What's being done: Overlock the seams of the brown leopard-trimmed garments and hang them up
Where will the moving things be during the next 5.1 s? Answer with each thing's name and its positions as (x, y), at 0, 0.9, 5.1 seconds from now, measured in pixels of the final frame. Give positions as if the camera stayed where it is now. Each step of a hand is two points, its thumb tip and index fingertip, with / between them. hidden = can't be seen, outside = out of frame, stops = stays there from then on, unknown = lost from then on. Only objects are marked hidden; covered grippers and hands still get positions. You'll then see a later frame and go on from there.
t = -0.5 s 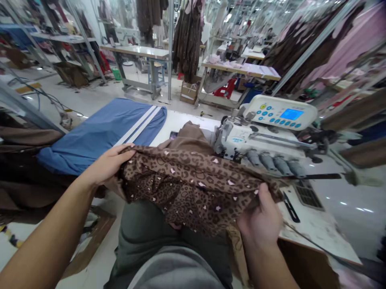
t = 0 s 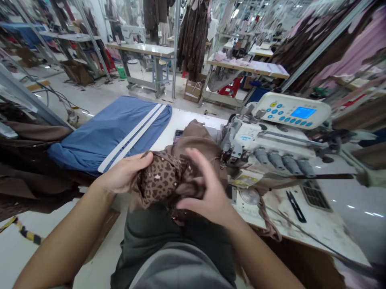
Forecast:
brown leopard-trimmed garment: (178, 173) (179, 178) (191, 166)
left hand: (154, 153)/(161, 158) (150, 157)/(160, 155) (207, 180)/(218, 163)
right hand: (178, 201)/(185, 165) (182, 144)/(180, 150) (205, 210)/(198, 212)

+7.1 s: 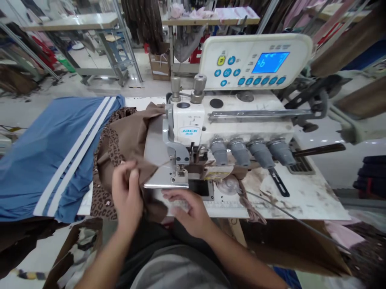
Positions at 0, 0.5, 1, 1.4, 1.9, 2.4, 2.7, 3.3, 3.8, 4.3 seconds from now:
brown leopard-trimmed garment: (125, 157) (174, 244) (141, 262) (132, 228) (156, 223) (151, 224) (152, 220) (155, 217) (151, 208) (138, 207)
left hand: (145, 176)/(144, 165) (175, 257)/(168, 225) (147, 278)/(153, 243) (119, 187)/(124, 172) (156, 178)/(159, 176) (162, 183)/(167, 186) (165, 175)/(168, 174) (167, 167)/(162, 165) (141, 199)/(136, 180) (118, 234)/(114, 220)

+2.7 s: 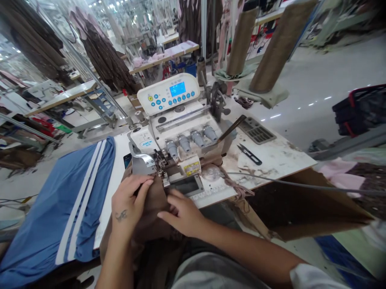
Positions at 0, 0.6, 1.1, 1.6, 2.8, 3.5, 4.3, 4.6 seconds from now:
brown leopard-trimmed garment: (150, 221) (151, 218) (149, 214) (141, 220) (138, 227) (133, 227) (108, 200) (108, 200)
left hand: (149, 181)/(152, 180) (151, 176)/(148, 176) (139, 209)/(134, 197) (129, 249)/(126, 242) unknown
right hand: (161, 214)/(168, 216) (166, 220)/(185, 228) (165, 209)/(181, 218) (161, 232)/(178, 237) (164, 223)/(181, 230) (162, 228)/(181, 233) (173, 196)/(173, 212) (162, 202)/(181, 211)

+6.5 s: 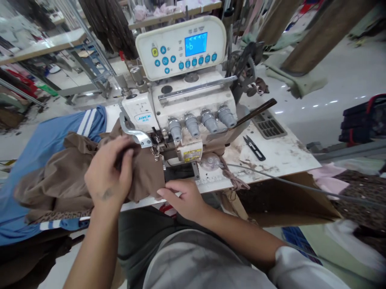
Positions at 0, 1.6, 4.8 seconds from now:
brown leopard-trimmed garment: (81, 177) (82, 175) outside
left hand: (133, 153)/(134, 140) (140, 146)/(141, 137) outside
right hand: (158, 189)/(164, 200) (160, 173)/(155, 169) outside

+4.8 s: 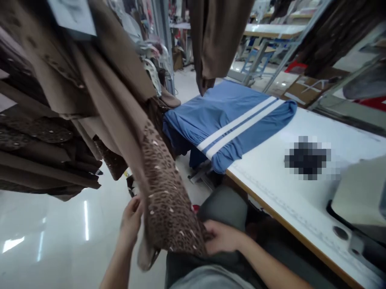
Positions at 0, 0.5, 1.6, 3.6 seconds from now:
brown leopard-trimmed garment: (154, 169) (166, 133) (152, 148) (157, 179)
left hand: (141, 191)/(138, 190) (149, 142)/(144, 142) (128, 161)/(126, 165) (164, 220)/(162, 216)
right hand: (196, 249)/(193, 250) (192, 195)/(192, 196) (182, 211)/(181, 207) outside/(185, 284)

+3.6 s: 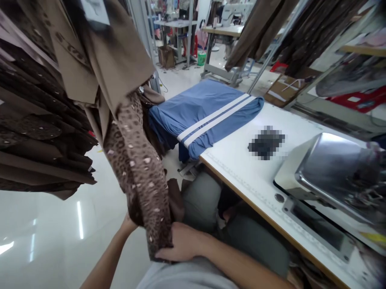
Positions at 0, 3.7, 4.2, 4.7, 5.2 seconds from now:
brown leopard-trimmed garment: (142, 169) (218, 158) (306, 164) (296, 160) (321, 184)
right hand: (157, 254)/(160, 244) (243, 215)/(234, 198) outside/(383, 208) (301, 232)/(294, 203) unknown

